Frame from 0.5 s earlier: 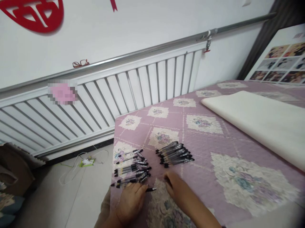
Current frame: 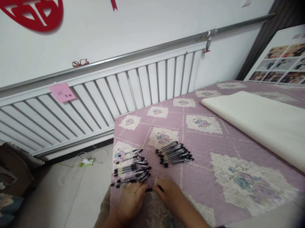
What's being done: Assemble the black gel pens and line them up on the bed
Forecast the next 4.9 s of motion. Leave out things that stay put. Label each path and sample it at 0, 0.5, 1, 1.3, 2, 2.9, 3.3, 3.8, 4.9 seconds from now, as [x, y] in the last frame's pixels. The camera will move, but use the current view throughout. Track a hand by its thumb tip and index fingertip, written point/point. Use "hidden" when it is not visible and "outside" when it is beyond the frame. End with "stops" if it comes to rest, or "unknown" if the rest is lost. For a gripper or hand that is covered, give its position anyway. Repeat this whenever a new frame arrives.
black gel pen: [143, 191] [143, 189] [143, 190] [143, 190] [143, 190] [143, 190] [144, 189] [142, 188] [131, 194]
clear pen cap with black clip: [161, 188] [161, 187] [160, 188] [160, 187] [160, 189] [160, 189] [165, 186] [170, 179] [151, 188]
left hand: [142, 191]/[148, 187] [141, 191]/[146, 187] [141, 191]/[147, 187] [141, 191]/[147, 187] [143, 192]/[147, 188] [142, 192]/[147, 188] [142, 191]/[147, 187] [141, 190]/[147, 183] [132, 195]/[140, 190]
right hand: [154, 186]/[156, 191] [154, 188]/[154, 190] [155, 189]/[153, 190] [153, 186]/[155, 191] [155, 190]/[154, 192] [157, 190]/[155, 190] [162, 186]/[159, 186] [164, 178]/[164, 178] [150, 188]/[147, 188]

